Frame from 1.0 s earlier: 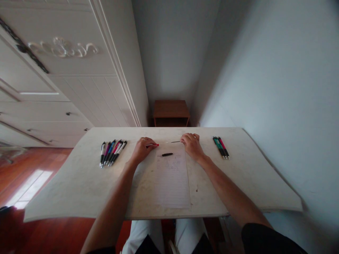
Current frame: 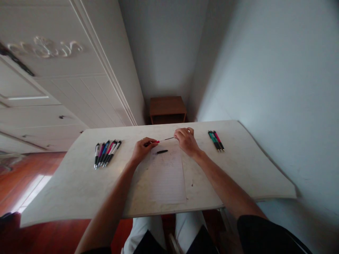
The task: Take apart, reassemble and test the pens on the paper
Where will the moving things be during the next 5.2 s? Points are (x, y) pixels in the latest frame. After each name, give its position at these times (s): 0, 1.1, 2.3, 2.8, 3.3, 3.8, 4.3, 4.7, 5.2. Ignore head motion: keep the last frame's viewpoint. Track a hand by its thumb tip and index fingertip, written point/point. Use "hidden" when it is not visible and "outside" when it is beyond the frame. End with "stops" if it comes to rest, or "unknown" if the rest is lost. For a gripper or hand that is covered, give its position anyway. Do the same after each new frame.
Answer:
thin ink refill: (170, 138) (166, 144) (162, 141) (164, 141) (165, 142) (165, 143) (165, 142) (166, 143) (167, 144)
left hand: (157, 143)/(156, 142) (162, 147)/(163, 145) (156, 142)/(158, 142) (158, 143)/(159, 143) (159, 144)/(160, 143) (159, 144)/(160, 143) (159, 143)/(160, 144) (160, 144)/(161, 144) (162, 146)/(163, 146)
right hand: (176, 136)/(174, 139) (169, 141)/(169, 144) (182, 139)/(182, 140) (176, 139)/(176, 140) (174, 140)/(174, 141) (175, 139)/(174, 140) (175, 139)/(174, 140) (173, 141)/(172, 143) (171, 144)/(168, 141)

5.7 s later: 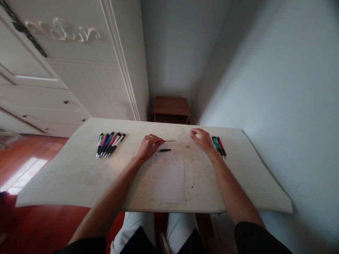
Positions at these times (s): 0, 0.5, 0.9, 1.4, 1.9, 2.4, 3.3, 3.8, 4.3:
black pen grip section: (165, 150) (165, 150) (165, 149) (170, 144) (179, 136) (178, 138) (172, 141) stops
right hand: (190, 134)/(189, 132) (173, 149)/(173, 146) (171, 147)/(170, 147) (174, 143)/(172, 143) (183, 137)/(181, 137) (182, 138)/(180, 138) (176, 141)/(174, 140) (176, 140)/(174, 141) (176, 138)/(175, 140)

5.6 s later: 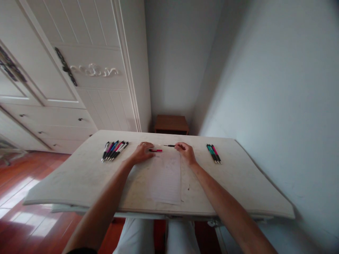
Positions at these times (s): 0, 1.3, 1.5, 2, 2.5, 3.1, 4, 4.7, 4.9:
red pen barrel: (156, 150) (155, 147) (156, 147) (160, 147) stops
left hand: (155, 153)/(156, 148) (152, 147)/(154, 146) (153, 147)/(155, 146) (159, 148)/(159, 146) (159, 148)/(159, 148) (161, 148)/(160, 147) (162, 146)/(162, 150) (161, 145)/(161, 150) (163, 149)/(162, 145)

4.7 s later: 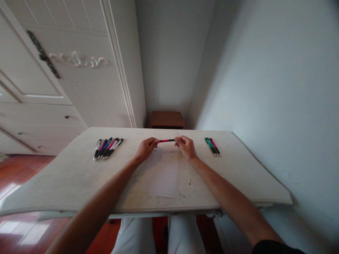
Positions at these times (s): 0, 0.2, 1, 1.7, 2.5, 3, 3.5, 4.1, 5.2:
left hand: (159, 140)/(158, 146) (161, 144)/(160, 141) (160, 141)/(157, 135) (155, 137)/(158, 141) (161, 144)/(160, 145) (160, 141)/(158, 149) (161, 142)/(160, 141) (160, 143)/(160, 141) (156, 139)/(157, 144)
right hand: (175, 137)/(176, 143) (175, 138)/(175, 143) (174, 138)/(174, 142) (176, 137)/(176, 140) (177, 136)/(177, 140) (176, 137)/(176, 140) (176, 137)/(177, 143) (174, 139)/(176, 147) (179, 144)/(178, 143)

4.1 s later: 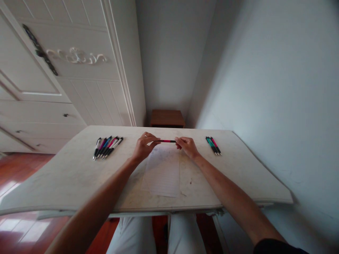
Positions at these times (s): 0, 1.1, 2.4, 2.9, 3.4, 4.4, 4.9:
left hand: (161, 142)/(161, 140) (156, 138)/(158, 142) (157, 138)/(156, 144) (157, 138)/(158, 144) (159, 142)/(159, 138) (156, 136)/(156, 136) (158, 138)/(157, 136)
right hand: (175, 138)/(177, 146) (180, 143)/(179, 142) (178, 145)/(177, 144) (176, 145)/(175, 145) (177, 143)/(176, 143) stops

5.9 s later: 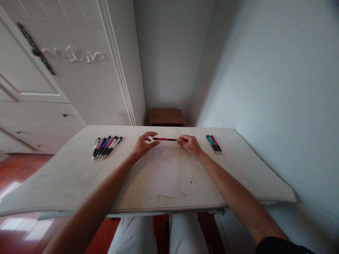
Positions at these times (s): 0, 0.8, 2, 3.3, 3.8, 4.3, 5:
red pen barrel: (161, 139) (160, 138) (160, 139) (155, 147) (155, 147) (156, 144) (164, 144)
black pen grip section: (173, 140) (172, 141) (171, 143) (159, 160) (159, 158) (162, 155) (170, 156)
small metal pen tip: hidden hidden hidden (161, 166) (162, 164) (165, 161) (173, 162)
left hand: (159, 141)/(157, 135) (154, 139)/(155, 143) (158, 136)/(157, 136) (154, 135)/(154, 141) (153, 136)/(153, 139) (153, 135)/(156, 136) (162, 136)/(168, 134)
right hand: (177, 139)/(178, 142) (176, 140)/(176, 145) (175, 142)/(176, 149) (173, 144)/(172, 150) (172, 144)/(171, 151) (173, 144)/(172, 150) (166, 148)/(164, 144)

